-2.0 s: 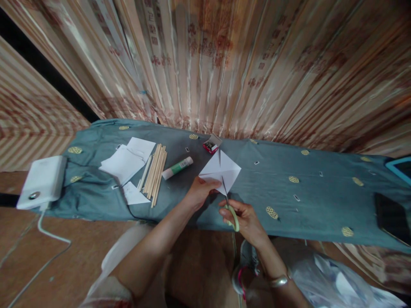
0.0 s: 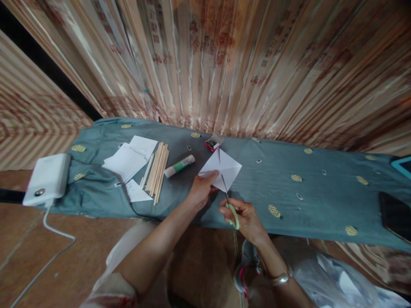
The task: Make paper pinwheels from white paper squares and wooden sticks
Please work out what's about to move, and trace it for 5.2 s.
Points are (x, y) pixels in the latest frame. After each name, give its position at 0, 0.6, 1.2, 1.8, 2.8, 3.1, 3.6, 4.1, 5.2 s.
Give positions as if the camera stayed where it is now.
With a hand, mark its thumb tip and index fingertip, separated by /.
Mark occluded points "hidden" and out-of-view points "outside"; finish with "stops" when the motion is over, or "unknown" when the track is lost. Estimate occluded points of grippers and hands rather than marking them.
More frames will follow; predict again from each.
white paper square with diagonal cuts: (221, 169) (221, 170) (215, 166) (221, 185) (239, 186) (253, 177) (225, 176) (207, 163) (215, 170)
green-handled scissors: (229, 204) (229, 204) (233, 215) (259, 200) (267, 187) (280, 186) (250, 189) (227, 216) (224, 214)
left hand: (223, 172)/(219, 173) (223, 172)/(219, 172) (217, 168)/(213, 166) (222, 186)/(220, 184) (225, 196)/(223, 198) (228, 192)/(227, 190) (227, 181)/(223, 177) (212, 170)/(207, 165) (220, 177)/(214, 172)
right hand: (219, 209)/(221, 209) (218, 210)/(222, 210) (221, 224)/(224, 219) (252, 203)/(261, 199) (248, 190)/(258, 184) (259, 184)/(268, 183) (233, 191)/(239, 183) (218, 220)/(216, 211) (215, 219)/(214, 212)

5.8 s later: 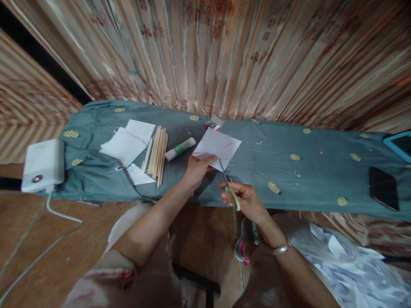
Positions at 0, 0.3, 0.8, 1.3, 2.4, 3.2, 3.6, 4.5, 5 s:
white paper square with diagonal cuts: (216, 149) (219, 151) (219, 152) (220, 152) (214, 155) (222, 169) stops
green-handled scissors: (229, 188) (229, 187) (229, 186) (229, 185) (256, 178) (279, 172) stops
green and white glue stick: (180, 149) (180, 149) (180, 149) (180, 149) (180, 149) (180, 149) (180, 149) (181, 149) (227, 164)
white glue stick cap: (170, 155) (170, 155) (170, 155) (170, 155) (170, 155) (170, 155) (170, 155) (192, 164) (210, 171)
left hand: (220, 157)/(216, 152) (222, 160)/(218, 157) (222, 160)/(218, 159) (223, 161)/(219, 160) (218, 163)/(214, 158) (215, 175)/(220, 164) (212, 186)/(214, 173) (177, 156)/(178, 146) (222, 164)/(222, 172)
right hand: (219, 194)/(218, 190) (220, 193)/(218, 189) (220, 192)/(220, 188) (221, 191)/(220, 189) (259, 187)/(264, 183) (235, 176)/(230, 163) (228, 180)/(227, 168) (235, 171)/(234, 162) (225, 165)/(218, 160)

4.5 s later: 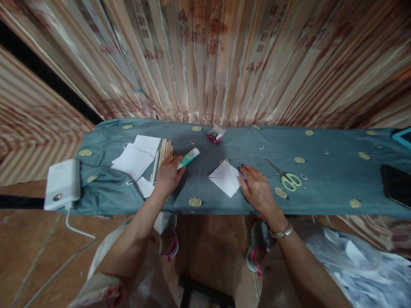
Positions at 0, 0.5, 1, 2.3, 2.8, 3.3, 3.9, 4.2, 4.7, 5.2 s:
green and white glue stick: (186, 160) (232, 174) (253, 166) (242, 165) (237, 164) (234, 168) (237, 167) (235, 165) stops
white glue stick cap: (199, 175) (217, 182) (207, 170) (197, 167) stops
left hand: (183, 167)/(184, 157) (227, 174)/(228, 182) (217, 169)/(219, 167) (231, 202)/(233, 186) (231, 200)/(233, 185) (233, 200)/(232, 187) (232, 198)/(232, 182) (232, 198)/(232, 184) stops
right hand: (240, 178)/(239, 169) (230, 175)/(223, 170) (257, 160)/(245, 165) (230, 170)/(238, 173) (226, 169)/(234, 170) (226, 173)/(232, 174) (226, 169)/(235, 172) (225, 169)/(234, 170) stops

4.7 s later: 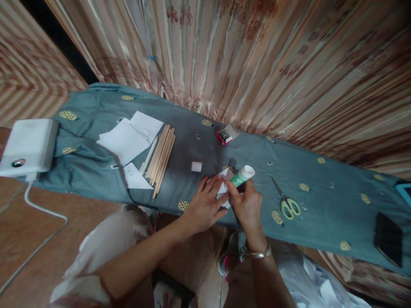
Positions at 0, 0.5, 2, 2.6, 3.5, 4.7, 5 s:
green and white glue stick: (240, 178) (238, 178) (242, 180) (237, 177) (244, 179) (261, 184) (254, 185)
left hand: (227, 211)/(229, 196) (227, 212)/(228, 197) (227, 213)/(230, 202) (227, 213)/(229, 201) (227, 213)/(231, 201) (202, 176)/(208, 160) (203, 175)/(208, 166)
right hand: (228, 180)/(235, 182) (226, 180)/(233, 181) (229, 184)/(236, 184) (225, 181)/(232, 182) (230, 182)/(237, 184) (266, 182)/(259, 183) (254, 184)/(251, 183)

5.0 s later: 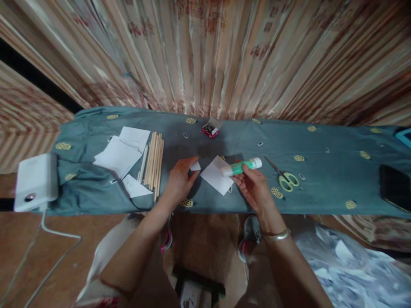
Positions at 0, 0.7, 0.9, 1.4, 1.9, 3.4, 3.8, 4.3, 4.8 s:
green and white glue stick: (241, 167) (232, 167) (230, 167) (227, 169) (221, 170) (193, 156) stops
white glue stick cap: (195, 167) (208, 171) (207, 171) (208, 173) (205, 174) (181, 162) stops
left hand: (196, 171)/(199, 161) (210, 176)/(212, 165) (210, 176)/(212, 165) (210, 177)/(213, 168) (211, 176)/(211, 166) (220, 190)/(221, 186) (220, 194)/(221, 193) stops
right hand: (241, 166)/(240, 167) (234, 169)/(233, 167) (232, 169)/(231, 167) (226, 170)/(228, 170) (221, 172)/(222, 170) (228, 189)/(223, 187) (226, 190)/(222, 192) stops

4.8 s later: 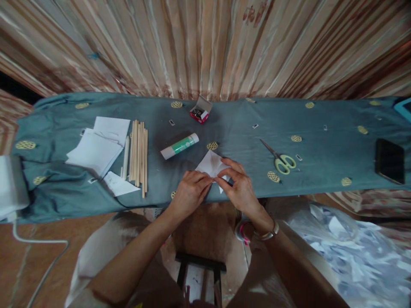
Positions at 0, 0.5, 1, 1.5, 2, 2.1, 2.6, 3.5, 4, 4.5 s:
left hand: (211, 184)/(214, 181) (211, 183)/(213, 182) (211, 184)/(213, 182) (211, 183)/(213, 180) (209, 182)/(210, 177) (212, 185)/(212, 180) (215, 185)/(213, 182) (211, 193)/(213, 190) (212, 194)/(216, 186) (213, 193)/(217, 188)
right hand: (216, 178)/(217, 179) (220, 178)/(214, 175) (220, 181)/(209, 176) (231, 175)/(222, 164) (227, 181)/(218, 174) (226, 182)/(218, 174) (228, 182)/(221, 173) (225, 193)/(219, 187) (219, 183)/(217, 186) (218, 183)/(217, 182)

